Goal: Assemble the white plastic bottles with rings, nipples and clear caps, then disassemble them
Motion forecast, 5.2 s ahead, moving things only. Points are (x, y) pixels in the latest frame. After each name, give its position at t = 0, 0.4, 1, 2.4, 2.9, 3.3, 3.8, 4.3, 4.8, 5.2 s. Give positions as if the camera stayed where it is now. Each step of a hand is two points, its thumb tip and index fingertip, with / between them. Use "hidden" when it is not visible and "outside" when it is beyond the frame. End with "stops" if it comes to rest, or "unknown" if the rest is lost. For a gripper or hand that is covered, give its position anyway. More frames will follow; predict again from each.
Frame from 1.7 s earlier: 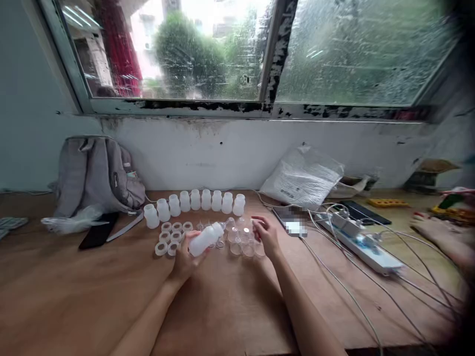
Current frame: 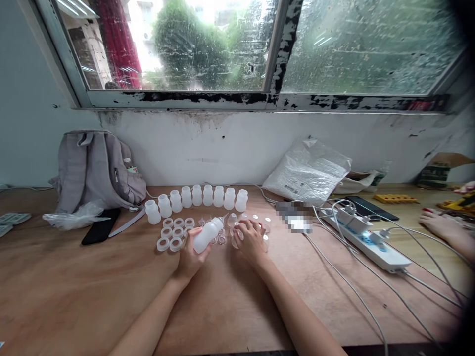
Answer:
white plastic bottle: (206, 237) (212, 245) (216, 256) (194, 222) (210, 230) (257, 199) (251, 203) stops
white screw ring: (217, 226) (227, 234) (231, 243) (215, 256) (213, 256) (212, 254) (213, 254) (212, 256) (207, 250) (205, 252)
clear silicone nipple: (223, 222) hidden hidden (215, 251) (213, 252) (212, 251) (212, 251) (212, 253) (209, 248) (208, 250)
left hand: (209, 244)/(202, 230) (215, 254)/(211, 237) (210, 245)/(220, 269) (191, 225)/(202, 228) (210, 243)/(201, 226) (218, 259)/(218, 245) (216, 255)/(216, 250) (218, 261)/(214, 251) (208, 253)/(210, 244) (210, 254)/(211, 244)
right hand: (236, 230)/(234, 229) (232, 229)/(228, 229) (227, 233)/(231, 238) (216, 248)/(214, 251) (224, 223)/(225, 227) (258, 194)/(261, 195) (252, 198)/(254, 199) (225, 223)/(227, 228) (210, 251)/(211, 247) (210, 251)/(212, 255)

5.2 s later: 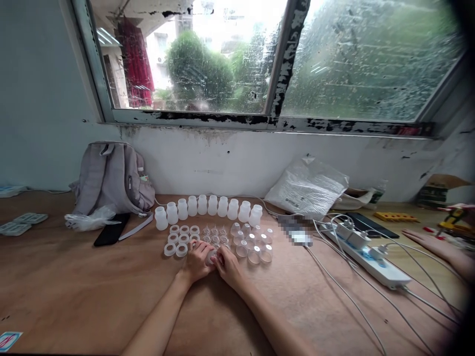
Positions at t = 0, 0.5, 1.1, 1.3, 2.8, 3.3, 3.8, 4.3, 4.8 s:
white screw ring: (211, 257) (178, 234) (161, 239) stops
white screw ring: (193, 250) (193, 250) (193, 250) (193, 250) (193, 246) (209, 248) (211, 251) (212, 252) (214, 256)
clear silicone nipple: hidden hidden hidden hidden (222, 250) (218, 247) (214, 249) (213, 250) (212, 256)
left hand: (215, 260)/(216, 251) (183, 234)/(175, 225) (164, 238)/(157, 232) (165, 237)/(160, 232) (199, 249)/(197, 249) (212, 255)/(212, 241) (215, 257)/(214, 243) (214, 258)/(214, 243) (215, 263)/(217, 249)
right hand: (215, 257)/(218, 261) (221, 251)/(222, 249) (213, 261)/(209, 253) (213, 260)/(211, 259) (222, 247)/(221, 241) (220, 253)/(219, 245) (222, 251)/(221, 242) (216, 250)/(215, 248) (214, 257)/(214, 254)

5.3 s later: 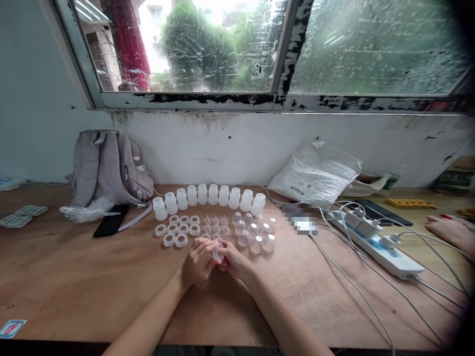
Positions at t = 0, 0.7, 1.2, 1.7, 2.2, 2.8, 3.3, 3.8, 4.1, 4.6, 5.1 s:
white plastic bottle: (160, 209) (160, 209) (160, 209) (160, 209) (160, 208) (187, 218) (203, 234) (204, 234) (207, 238) (208, 245) (210, 248)
white screw ring: (217, 251) (214, 243) (206, 242) (207, 244) (217, 236) (219, 231) (216, 233) (218, 232) (221, 237) (219, 238) (218, 233)
clear silicone nipple: (214, 251) (209, 245) (210, 239) (213, 242) (222, 236) (225, 232) (223, 233) (225, 232) (227, 236) (223, 234) (223, 226)
left hand: (218, 260)/(220, 246) (214, 250)/(215, 236) (201, 239)/(207, 234) (204, 242)/(212, 234) (166, 204)/(151, 197) (195, 222)/(190, 209) (207, 239)/(208, 227) (206, 240)/(208, 228) (210, 244)/(212, 231) (216, 250)/(216, 237) (215, 240)/(216, 241)
right hand: (214, 253)/(215, 248) (217, 238)/(218, 241) (216, 240)/(216, 229) (216, 239)/(216, 238) (225, 231)/(225, 236) (228, 230)/(229, 230) (228, 230)/(228, 230) (230, 229)/(229, 231) (230, 229)/(235, 242) (224, 234)/(221, 233) (227, 230)/(222, 223)

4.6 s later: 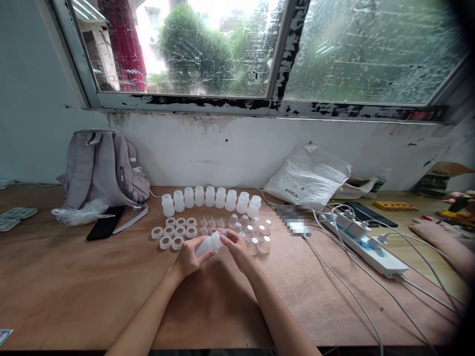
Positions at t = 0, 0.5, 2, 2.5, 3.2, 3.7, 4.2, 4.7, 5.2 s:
white plastic bottle: (205, 247) (207, 250) (212, 257) (215, 264) (214, 251) (202, 242) (203, 244) (215, 257) (216, 264)
white screw ring: (216, 240) (215, 235) (219, 238) (222, 242) (219, 241) (208, 233) (212, 236) (226, 251) (229, 258)
clear silicone nipple: (220, 236) (220, 228) (222, 232) (225, 238) (223, 237) (215, 224) (221, 229) hidden hidden
clear dome cap: hidden hidden hidden hidden hidden (233, 245) (230, 234) (234, 246) (235, 255)
left hand: (213, 252)/(213, 239) (212, 243)/(213, 243) (221, 256)/(221, 252) (225, 266)/(224, 259) (223, 256)/(218, 241) (212, 245)/(203, 231) (212, 249)/(207, 231) (221, 263)/(220, 243) (225, 273)/(225, 250)
right hand: (221, 236)/(218, 235) (224, 232)/(219, 226) (223, 239)/(218, 228) (216, 241)/(218, 242) (218, 242)/(216, 236) (239, 240)/(234, 237) (231, 234)/(234, 234) (237, 235)/(239, 240) (237, 239)/(239, 253)

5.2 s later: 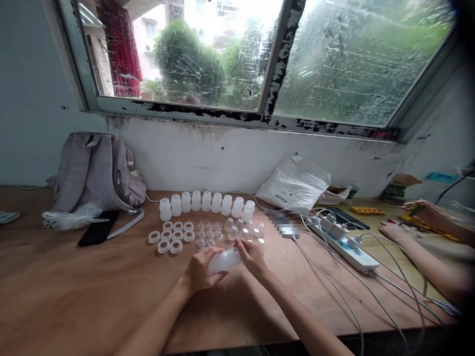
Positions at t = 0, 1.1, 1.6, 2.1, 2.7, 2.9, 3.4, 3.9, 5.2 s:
white plastic bottle: (219, 263) (221, 260) (172, 225) (152, 215) stops
white screw ring: (231, 257) (234, 255) (168, 209) (151, 206) stops
clear dome cap: (235, 255) (239, 253) (167, 204) (150, 203) stops
white screw ring: (176, 247) (176, 247) (176, 247) (176, 247) (176, 247) (176, 247) (178, 247) (192, 228) (213, 235)
clear silicone nipple: (210, 243) (210, 243) (210, 243) (210, 243) (210, 243) (210, 243) (210, 243) (211, 244) (217, 232)
left hand: (225, 274)/(225, 252) (226, 269)/(225, 248) (175, 230)/(171, 220) (158, 220)/(150, 214) (161, 219)/(143, 208) (170, 230)/(164, 224) (183, 248)/(180, 249) (197, 222)/(193, 221) (216, 240)/(215, 228)
right hand: (236, 240)/(237, 254) (244, 241)/(235, 250) (231, 242)/(226, 253) (230, 241)/(226, 254) (228, 242)/(225, 255) (222, 247)/(222, 256) (221, 253)/(218, 253) (218, 246)/(218, 247) (224, 236)/(224, 224)

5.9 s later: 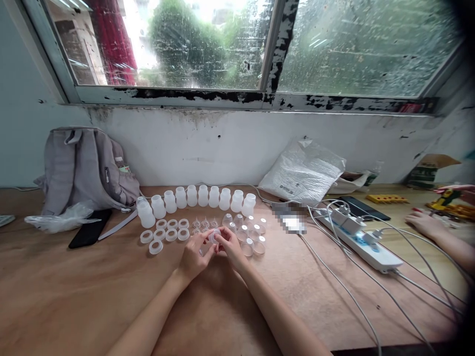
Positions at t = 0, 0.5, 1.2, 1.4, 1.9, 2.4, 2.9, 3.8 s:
left hand: (213, 246)/(215, 231) (210, 244)/(212, 234) (211, 247)/(211, 239) (211, 247)/(212, 240) (207, 242)/(208, 236) (205, 240)/(205, 237) (204, 242)/(210, 239) (165, 206)/(164, 207)

